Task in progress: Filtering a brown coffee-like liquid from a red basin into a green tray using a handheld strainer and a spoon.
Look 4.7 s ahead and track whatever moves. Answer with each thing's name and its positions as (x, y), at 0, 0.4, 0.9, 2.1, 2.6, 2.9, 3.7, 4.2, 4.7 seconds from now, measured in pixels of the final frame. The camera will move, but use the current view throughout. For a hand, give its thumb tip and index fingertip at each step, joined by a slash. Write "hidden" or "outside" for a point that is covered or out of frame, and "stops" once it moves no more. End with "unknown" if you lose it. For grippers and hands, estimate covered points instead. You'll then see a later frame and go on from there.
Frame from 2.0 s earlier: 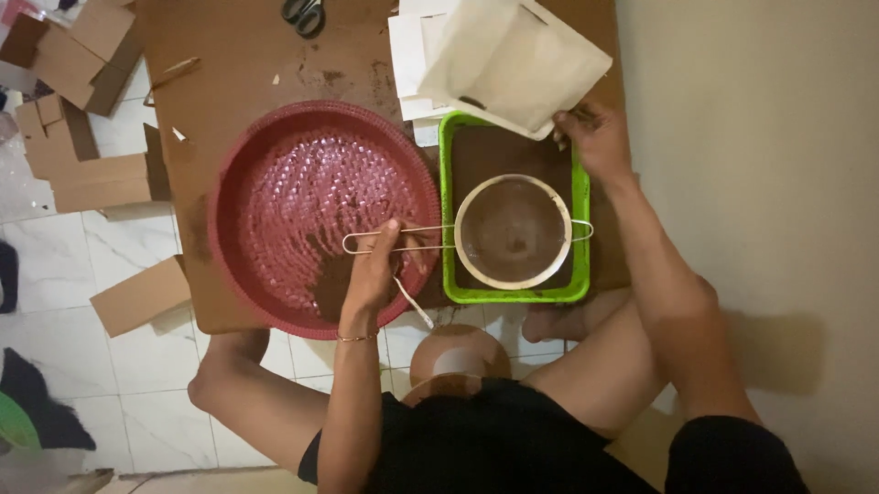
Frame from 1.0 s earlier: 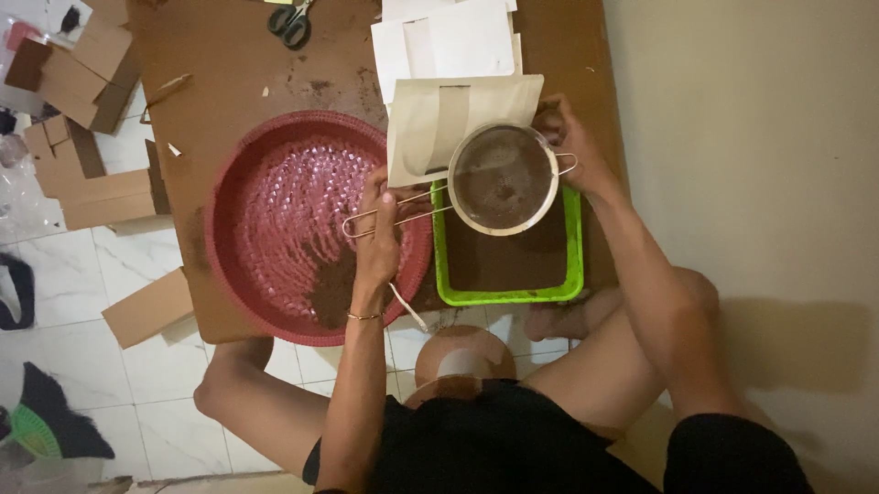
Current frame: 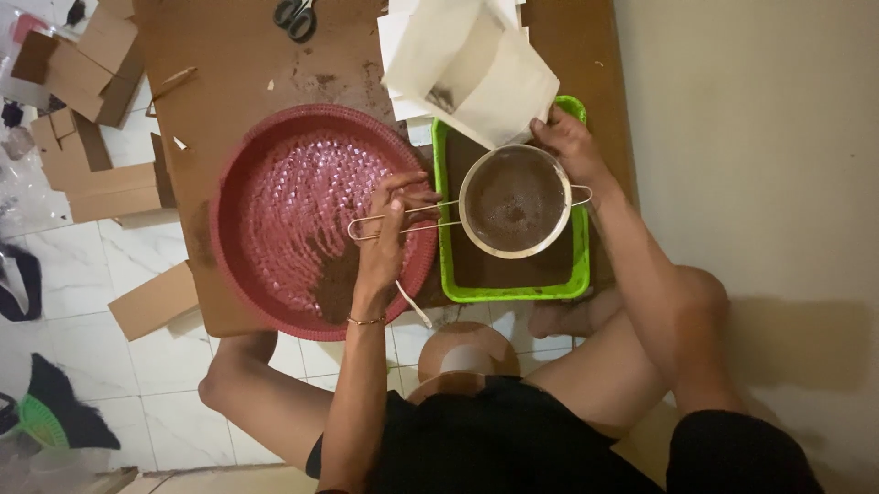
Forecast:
metal mesh strainer with wire handle: (515, 200) (519, 210) (523, 225) (527, 234) (524, 241) (531, 262) (490, 252) (366, 246) (305, 253)
white paper pouch with window: (471, 69) (475, 83) (469, 90) (449, 130) (458, 55) (454, 37) (453, 132) stops
metal spoon: (402, 291) (402, 291) (402, 291) (402, 291) (402, 291) (402, 291) (402, 291) (402, 291) (404, 309)
left hand: (394, 197)/(415, 172) (398, 199)/(423, 174) (399, 206)/(427, 184) (402, 207)/(434, 192) (406, 216)/(436, 205) (423, 233)/(451, 226) (385, 259)/(416, 255) (265, 295)/(304, 278) (210, 305)/(246, 289)
right hand: (533, 124)/(525, 120) (546, 129)/(523, 120) (519, 126)/(506, 112) (535, 130)/(512, 124) (544, 83)/(523, 74) (523, 50)/(522, 46) (545, 207)/(531, 173) (484, 303)/(503, 296) (458, 309)/(474, 311)

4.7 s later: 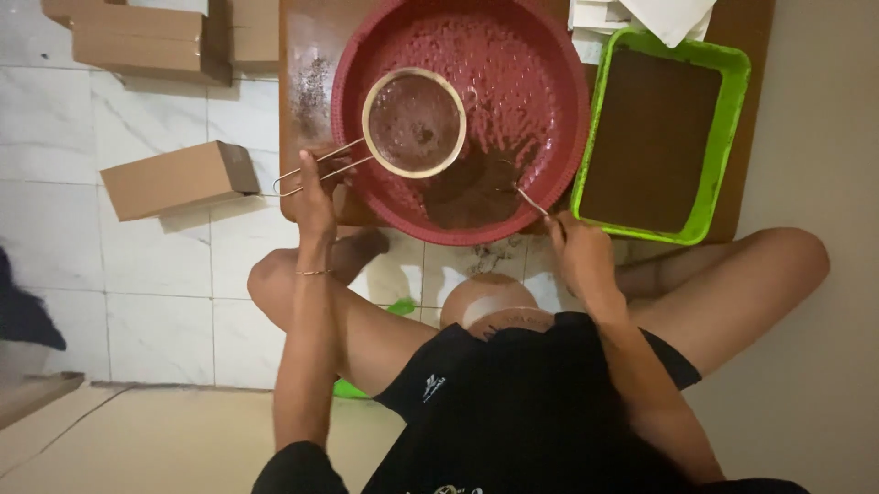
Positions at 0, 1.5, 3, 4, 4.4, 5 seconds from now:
metal mesh strainer with wire handle: (413, 122) (463, 116) (469, 124) (445, 100) (454, 99) (451, 117)
metal spoon: (527, 198) (569, 139) (518, 148) (573, 185) (543, 220) (569, 199)
left hand: (299, 151)/(333, 148) (361, 111)/(371, 110) (363, 114)/(376, 118) (330, 115)/(363, 125) (341, 96)/(373, 109) (345, 113)/(363, 124)
right hand: (550, 222)/(556, 231) (587, 188)/(582, 182) (537, 178)/(531, 174) (578, 208)/(584, 213) (532, 222)/(543, 237) (573, 217)/(570, 204)

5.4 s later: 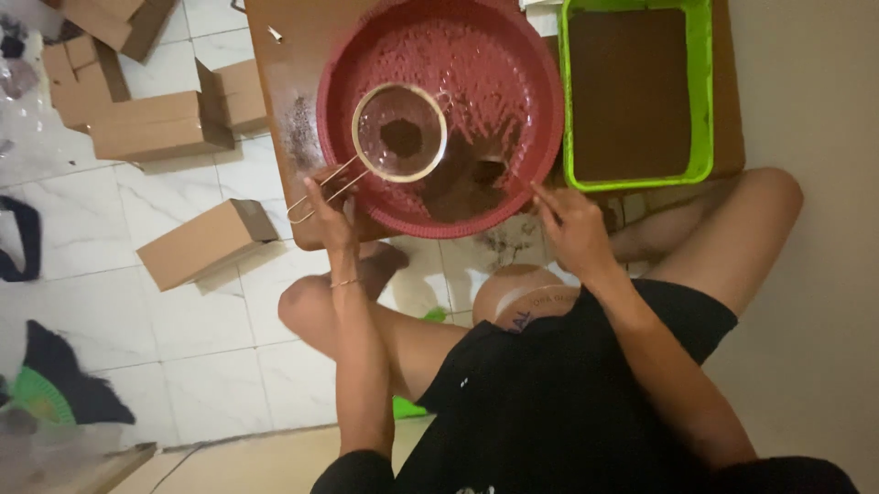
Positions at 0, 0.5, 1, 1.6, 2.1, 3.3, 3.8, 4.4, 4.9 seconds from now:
metal mesh strainer with wire handle: (400, 132) (412, 119) (580, 89) (642, 83) (637, 95) (689, 91) (695, 83) (708, 90) (711, 78)
metal spoon: (519, 181) (535, 219) stops
left hand: (302, 178)/(336, 167) (315, 165)/(336, 163) (448, 113)/(482, 116) (512, 91)/(538, 98) (513, 112)/(541, 117) (561, 94)/(584, 109) (564, 91)/(589, 101) (570, 91)/(599, 103) (579, 81)/(600, 96)
right hand: (537, 201)/(530, 187) (553, 231)/(562, 205) (666, 122)/(740, 46) (716, 68)/outside (708, 71)/(731, 10) (792, 88)/(764, 10) (816, 84)/(791, 3) (818, 82)/(797, 4) (833, 73)/outside

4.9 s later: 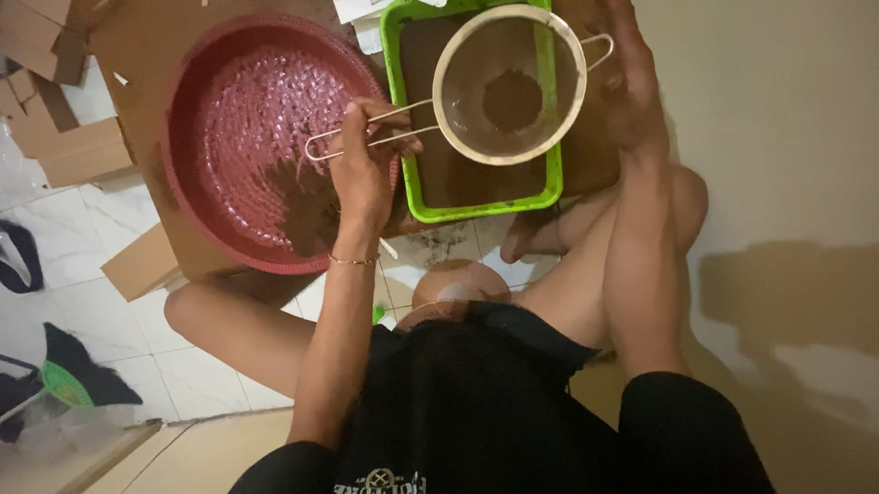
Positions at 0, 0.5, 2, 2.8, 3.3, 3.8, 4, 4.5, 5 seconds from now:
metal mesh strainer with wire handle: (510, 85) (519, 83) (499, 43) (497, 38) (489, 46) (488, 44) (475, 33) (461, 45) (431, 44)
left hand: (353, 107)/(392, 117) (360, 93)/(399, 109) (353, 37)/(390, 58) (357, 34)/(386, 53) (345, 35)/(376, 57) (340, 29)/(372, 51) (328, 22)/(364, 53) (313, 54)/(348, 61) (295, 63)/(332, 74)
right hand: (614, 76)/outside (557, 72)/outside (591, 34)/outside (582, 35)/outside (567, 41)/outside (563, 33)/outside (555, 51)/outside (538, 36)/outside (508, 39)/outside

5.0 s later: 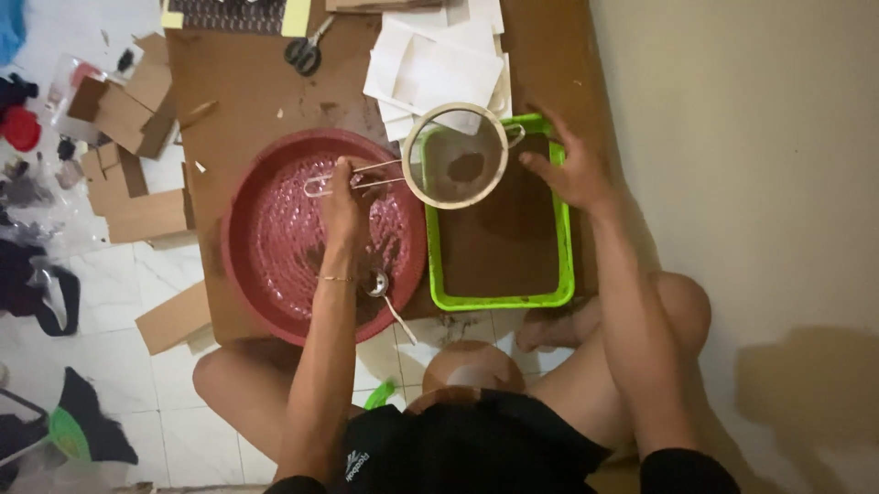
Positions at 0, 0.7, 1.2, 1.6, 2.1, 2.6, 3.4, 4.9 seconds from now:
metal mesh strainer with wire handle: (455, 155) (461, 167) (461, 167) (409, 170) (308, 221) (280, 227) (276, 220) (279, 245)
metal spoon: (391, 309) (391, 309) (391, 309) (391, 309) (356, 293) (354, 291) (342, 303) (283, 269)
left hand: (344, 159)/(371, 169) (349, 159)/(376, 172) (355, 162)/(373, 169) (290, 191)/(322, 191) (205, 240)/(239, 243) (190, 254)/(210, 257) (177, 254)/(207, 250) (178, 248)/(221, 243)
right hand: (517, 159)/(538, 109) (509, 161)/(520, 101) (539, 143)/(519, 109) (475, 300)/(484, 284) (390, 311)/(422, 302) (383, 309)/(402, 321) (377, 318)/(378, 324) (332, 281)/(338, 276)

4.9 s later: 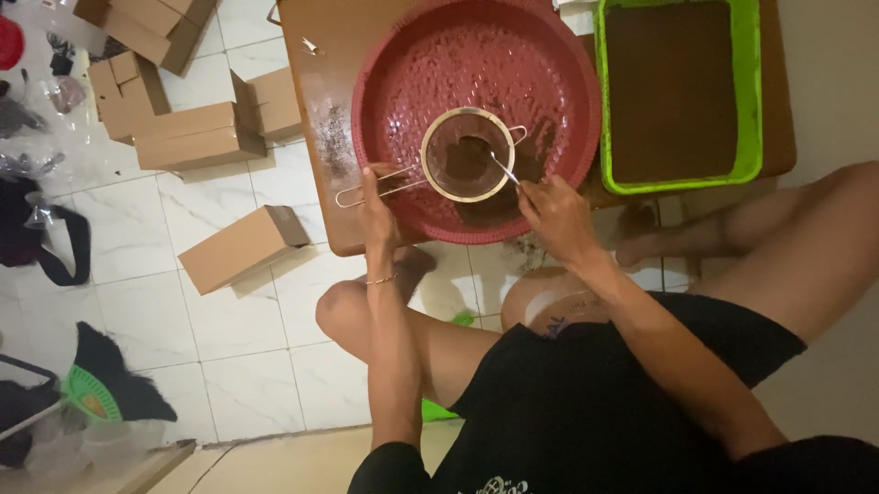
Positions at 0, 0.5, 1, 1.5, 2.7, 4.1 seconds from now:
metal mesh strainer with wire handle: (467, 154) (462, 155) (439, 130) (420, 133) (430, 147) (584, 86)
metal spoon: (505, 170) (514, 173) (526, 194) (523, 216) stops
left hand: (369, 158)/(393, 157) (364, 164)/(383, 157) (348, 174)/(380, 166) (331, 177)/(362, 165) (331, 170)/(354, 174) (473, 109)/(497, 114)
right hand: (520, 190)/(521, 186) (526, 190)/(524, 188) (557, 214)/(559, 196) (573, 225)/(577, 195) (607, 217)/(600, 209) (696, 81)/(696, 24)

